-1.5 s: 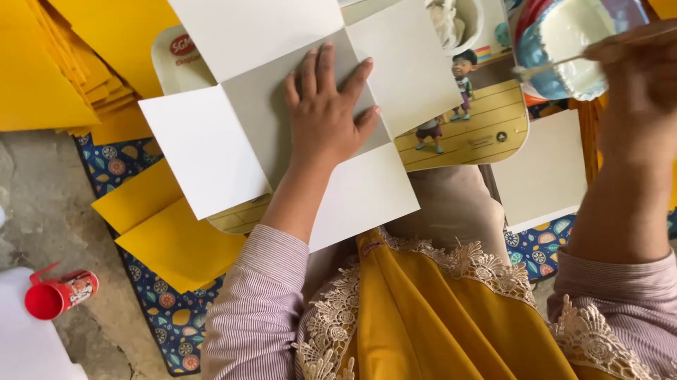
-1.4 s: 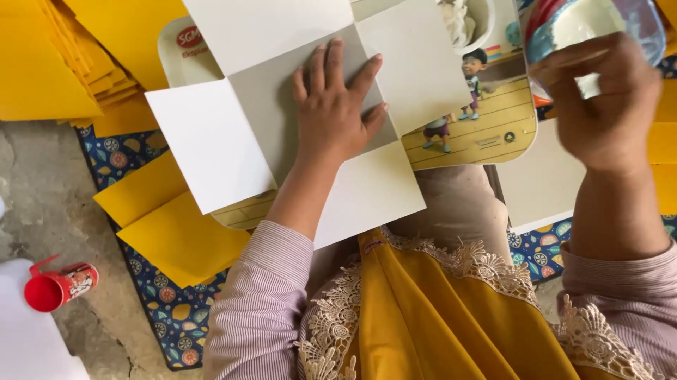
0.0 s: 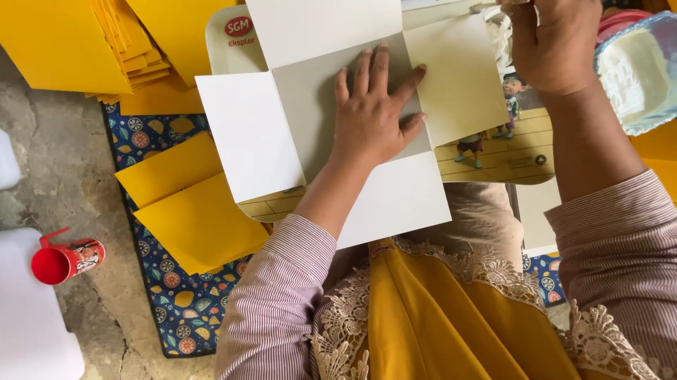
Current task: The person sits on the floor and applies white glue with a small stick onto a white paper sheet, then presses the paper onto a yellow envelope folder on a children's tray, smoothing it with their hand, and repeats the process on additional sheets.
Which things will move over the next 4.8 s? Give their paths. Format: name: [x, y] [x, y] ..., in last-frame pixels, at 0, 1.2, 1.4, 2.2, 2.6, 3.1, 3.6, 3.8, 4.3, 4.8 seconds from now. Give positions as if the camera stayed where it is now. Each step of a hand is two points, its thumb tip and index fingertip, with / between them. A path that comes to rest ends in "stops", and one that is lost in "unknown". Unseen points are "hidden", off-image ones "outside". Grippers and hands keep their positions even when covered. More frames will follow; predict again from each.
thin glue applicator stick: hidden [549, 123] [540, 109] [554, 121] [561, 127] [538, 75] [555, 59] [564, 50] [546, 120] [540, 8]

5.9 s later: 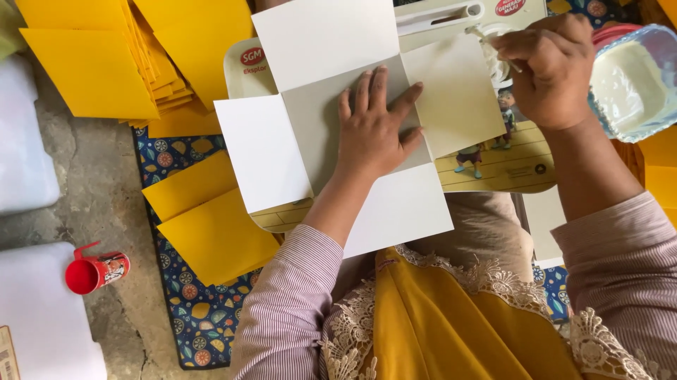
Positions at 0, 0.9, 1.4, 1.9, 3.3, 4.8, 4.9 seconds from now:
thin glue applicator stick: [500, 51] [512, 86] [563, 144] [552, 160] [530, 115] [548, 131] [529, 90]
right hand: [512, 43]/[506, 53] [523, 82]/[518, 88] [561, 129]/[565, 146] [554, 145]/[553, 154] [541, 112]/[531, 117] [547, 118]/[544, 127] [536, 84]/[525, 88]

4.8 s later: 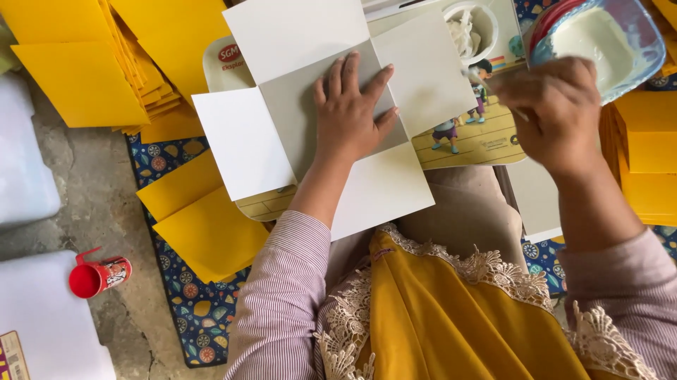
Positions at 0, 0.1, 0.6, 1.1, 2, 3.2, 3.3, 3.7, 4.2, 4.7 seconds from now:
white and yellow paper sheet with flaps and grey cardboard center: [334, 113] [333, 112] [332, 114] [331, 116] [337, 114] [333, 114] [331, 116] [323, 119] [318, 121] [312, 121]
thin glue applicator stick: [499, 95] [477, 58] [472, 84] [584, 114] [564, 104] [545, 116] stops
left hand: [395, 107]/[388, 64] [395, 107]/[387, 64] [393, 109]/[384, 67] [391, 108]/[384, 67] [396, 107]/[392, 64] [394, 106]/[382, 56] [393, 105]/[377, 55] [363, 95]/[341, 47] [274, 91]/[284, 46] [252, 99]/[267, 48]
right hand: [508, 87]/[505, 96] [494, 56]/[483, 59] [476, 76]/[474, 83] [595, 118]/[596, 134] [550, 137]/[555, 125] [565, 92]/[576, 83] [540, 69]/[530, 53] [507, 28]/[436, 29] [371, 59]/[355, 25] [322, 95]/[328, 48]

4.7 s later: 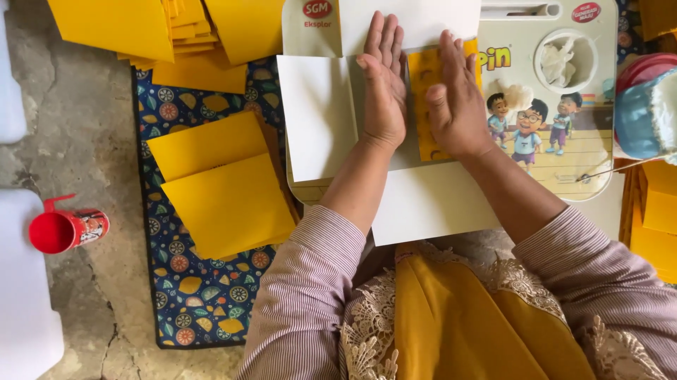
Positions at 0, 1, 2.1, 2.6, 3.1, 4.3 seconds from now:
white and yellow paper sheet with flaps and grey cardboard center: [407, 109] [414, 112] [424, 107] [429, 112] [452, 124] [449, 126]
thin glue applicator stick: [626, 167] [626, 167] [626, 167] [626, 167] [676, 187] outside
left hand: [358, 66]/[381, 13] [352, 65]/[375, 13] [452, 178]/[442, 157] [466, 171]/[441, 147] [452, 148]/[447, 129] [448, 183]/[419, 138]
right hand: [439, 85]/[451, 35] [414, 116]/[445, 39] [424, 112]/[420, 60] [647, 75]/[640, 56] [660, 200]/[653, 194] outside

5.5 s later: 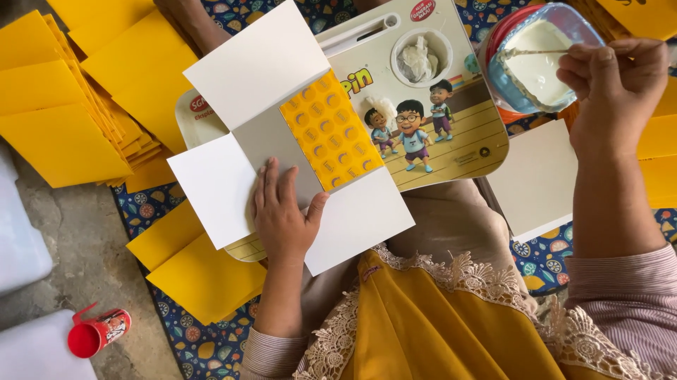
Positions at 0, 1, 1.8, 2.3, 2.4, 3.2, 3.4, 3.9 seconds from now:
white and yellow paper sheet with flaps and grey cardboard center: [308, 149] [288, 154] [282, 145] [282, 145] [281, 145] [278, 160] [275, 160] [270, 161]
thin glue applicator stick: [555, 52] [303, 103] [221, 195] [217, 197] [214, 194] [165, 140] [171, 136] [251, 93]
left hand: [327, 193]/[292, 168] [320, 193]/[285, 174] [319, 193]/[284, 167] [320, 192]/[282, 164] [319, 192]/[280, 166] [318, 195]/[280, 180] [315, 197]/[278, 181] [304, 194]/[274, 182]
right hand: [605, 46]/[621, 47] [310, 80]/[309, 74] [195, 186]/[195, 187] [192, 192]/[188, 193] [190, 191]/[185, 191] [127, 127]/[135, 138] [149, 122]/[141, 128] [243, 82]/[246, 80]

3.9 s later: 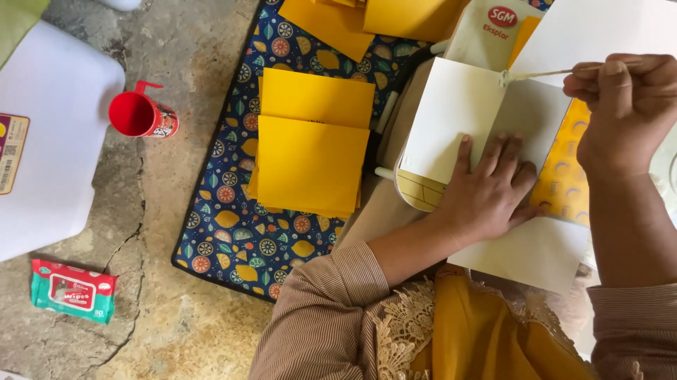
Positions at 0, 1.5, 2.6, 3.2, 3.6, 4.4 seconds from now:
white and yellow paper sheet with flaps and grey cardboard center: [550, 150] [545, 145] [551, 144] [539, 138] [544, 123] [544, 135]
thin glue applicator stick: [566, 71] [510, 54] [443, 134] [491, 137] [524, 160] [473, 157]
left hand: [544, 204]/[522, 167] [536, 204]/[517, 163] [525, 190]/[517, 150] [516, 179]/[509, 157] [535, 222]/[530, 164] [520, 223]/[517, 196]
right hand: [615, 64]/[623, 66] [553, 43]/[563, 44] [453, 130]/[454, 126] [539, 127]/[541, 123] [561, 165]/[569, 162] [492, 159]/[502, 157]

